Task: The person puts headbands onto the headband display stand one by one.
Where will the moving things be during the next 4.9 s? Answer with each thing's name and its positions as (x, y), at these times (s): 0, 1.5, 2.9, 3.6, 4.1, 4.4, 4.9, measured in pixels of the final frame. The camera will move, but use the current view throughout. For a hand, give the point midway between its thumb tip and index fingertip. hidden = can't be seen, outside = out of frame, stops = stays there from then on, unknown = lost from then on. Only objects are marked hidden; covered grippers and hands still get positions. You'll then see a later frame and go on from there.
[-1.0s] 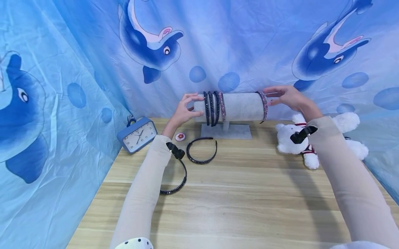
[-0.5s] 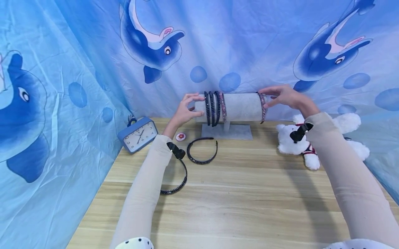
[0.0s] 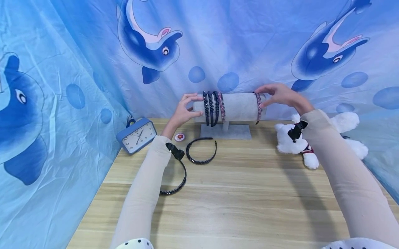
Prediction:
pink beaded headband: (259, 105) (241, 106) (228, 106) stops
right hand: (255, 99) (237, 99) (225, 99) (224, 99) (224, 103) (215, 126) (204, 155)

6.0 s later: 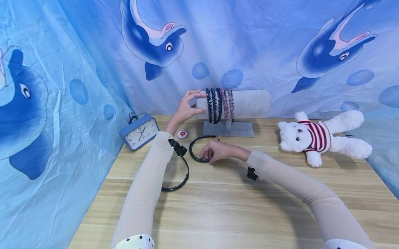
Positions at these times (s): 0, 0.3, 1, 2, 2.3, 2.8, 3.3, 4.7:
black beaded headband: (203, 161) (204, 161) (208, 147) (230, 128) (237, 127) (252, 122) (276, 106) (288, 82)
right hand: (202, 162) (207, 162) (212, 148) (233, 129) (243, 128) (262, 124) (287, 110) (297, 92)

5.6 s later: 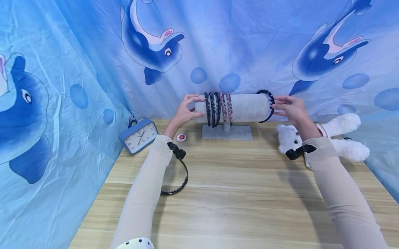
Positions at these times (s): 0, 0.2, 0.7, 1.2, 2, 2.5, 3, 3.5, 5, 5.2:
black beaded headband: (270, 95) (269, 96) (267, 99) (267, 101) (267, 102) (264, 103) (260, 103) (257, 104) (242, 104) (240, 105)
right hand: (270, 102) (269, 102) (266, 104) (266, 104) (263, 96) (261, 97) (257, 98) (253, 98) (240, 99) (238, 99)

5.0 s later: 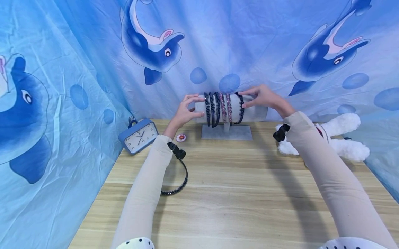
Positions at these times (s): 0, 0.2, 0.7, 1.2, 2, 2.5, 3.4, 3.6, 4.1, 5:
black beaded headband: (174, 192) (174, 192) (174, 192) (174, 192) (174, 192) (174, 192) (174, 192) (172, 192) (174, 195) (192, 190)
left hand: (200, 106) (200, 106) (200, 106) (200, 106) (200, 107) (193, 130) (186, 171) (184, 173) (183, 174) (182, 163)
right hand: (239, 99) (238, 100) (235, 100) (234, 100) (234, 100) (234, 100) (248, 102) stops

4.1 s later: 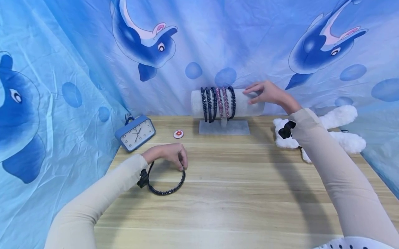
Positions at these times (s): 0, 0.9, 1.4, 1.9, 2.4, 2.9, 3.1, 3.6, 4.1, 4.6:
black beaded headband: (171, 192) (189, 186) (195, 162) (192, 150) (184, 134) (178, 118) (175, 115) (174, 106) (175, 99) (178, 92)
left hand: (180, 170) (179, 160) (170, 150) (166, 146) (162, 139) (156, 128) (155, 125) (156, 119) (155, 114) (161, 108)

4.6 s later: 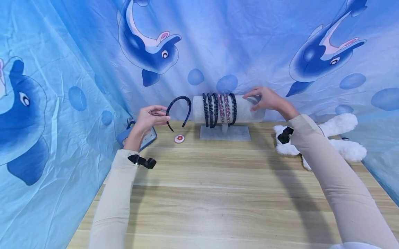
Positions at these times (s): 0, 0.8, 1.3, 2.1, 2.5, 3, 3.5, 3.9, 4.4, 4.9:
black beaded headband: (180, 98) (184, 95) (191, 97) (195, 105) (195, 105) stops
left hand: (164, 113) (178, 108) (186, 109) (192, 113) (190, 113) (185, 105) (191, 103) (193, 104) stops

